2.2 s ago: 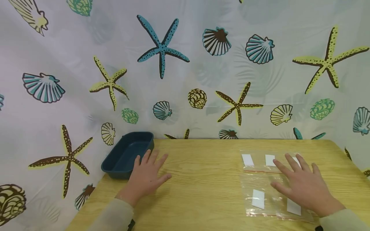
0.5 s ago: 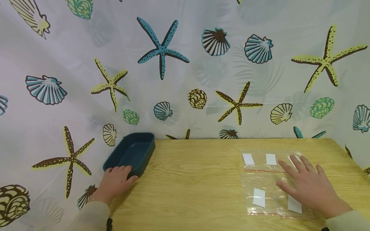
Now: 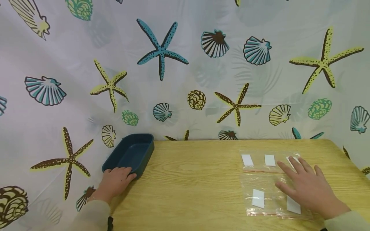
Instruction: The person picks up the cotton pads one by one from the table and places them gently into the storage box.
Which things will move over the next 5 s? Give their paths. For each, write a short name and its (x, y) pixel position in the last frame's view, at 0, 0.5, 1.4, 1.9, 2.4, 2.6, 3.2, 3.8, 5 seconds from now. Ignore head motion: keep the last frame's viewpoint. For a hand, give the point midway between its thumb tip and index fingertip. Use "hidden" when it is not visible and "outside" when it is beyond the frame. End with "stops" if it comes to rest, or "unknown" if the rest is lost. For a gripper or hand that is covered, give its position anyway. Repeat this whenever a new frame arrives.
dark blue storage box: (129, 155) (133, 157) (154, 160) (169, 163) (190, 167) (198, 168) (214, 172) (216, 173) (217, 175)
left hand: (131, 167) (136, 168) (157, 174) (170, 182) (191, 187) (200, 190) (216, 196) (222, 188) (186, 160)
right hand: (257, 166) (256, 167) (252, 167) (251, 168) (249, 167) (248, 166) unknown

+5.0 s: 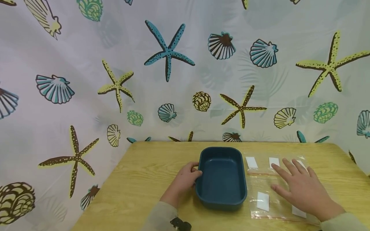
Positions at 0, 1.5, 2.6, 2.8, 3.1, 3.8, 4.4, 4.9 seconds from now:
cotton pad in clear zip bag: (297, 209) (297, 209) (296, 200) (296, 199) (296, 199) (292, 194) (280, 181) (261, 173)
right hand: (253, 169) (273, 197) (275, 198) (275, 198) (275, 197) (273, 192) (262, 180) (244, 172)

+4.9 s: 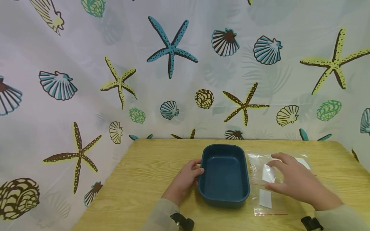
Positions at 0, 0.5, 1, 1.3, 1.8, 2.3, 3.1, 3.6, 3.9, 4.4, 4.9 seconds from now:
cotton pad in clear zip bag: (264, 170) (237, 166) (224, 167) (224, 168) (224, 185) stops
cotton pad in clear zip bag: (266, 199) (266, 199) (266, 199) (266, 199) (266, 199) (266, 199) (266, 199) (270, 191) (270, 192) (265, 194) (265, 196)
right hand: (247, 169) (225, 165) (213, 166) (213, 167) (214, 166) (222, 165) (246, 179) (245, 189) stops

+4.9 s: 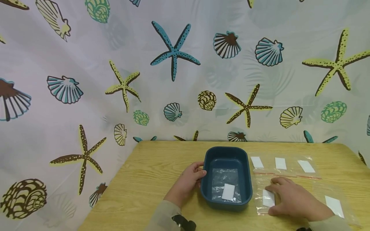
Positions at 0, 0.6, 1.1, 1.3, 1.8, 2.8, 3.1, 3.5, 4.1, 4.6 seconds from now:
cotton pad in clear zip bag: (268, 194) (270, 193) (269, 189) (270, 185) (267, 176) (235, 170) (230, 171) (227, 172) (227, 185) (227, 185)
right hand: (248, 192) (250, 191) (250, 185) (252, 183) (250, 175) (223, 168) (217, 170) (214, 171) (216, 170) (225, 169)

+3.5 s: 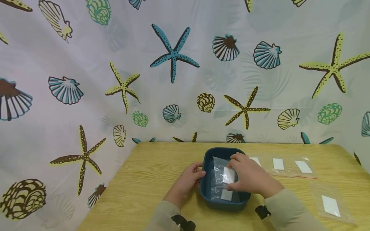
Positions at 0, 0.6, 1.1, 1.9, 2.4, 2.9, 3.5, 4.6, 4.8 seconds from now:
cotton pad in clear zip bag: (225, 173) (225, 187) stops
right hand: (213, 171) (215, 171) (224, 170) (259, 176) (287, 181) (302, 191) stops

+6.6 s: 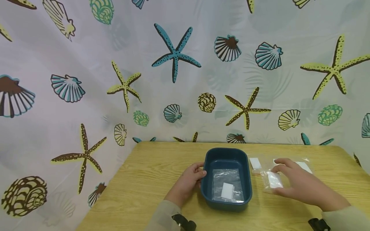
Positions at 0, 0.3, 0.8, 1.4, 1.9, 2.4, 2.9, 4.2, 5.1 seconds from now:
cotton pad in clear zip bag: (273, 178) (262, 176) (248, 173) (233, 173) (228, 175) (229, 183) stops
right hand: (252, 175) (244, 173) (232, 171) (220, 171) (214, 172) (213, 171) (225, 163) (238, 157) (237, 161)

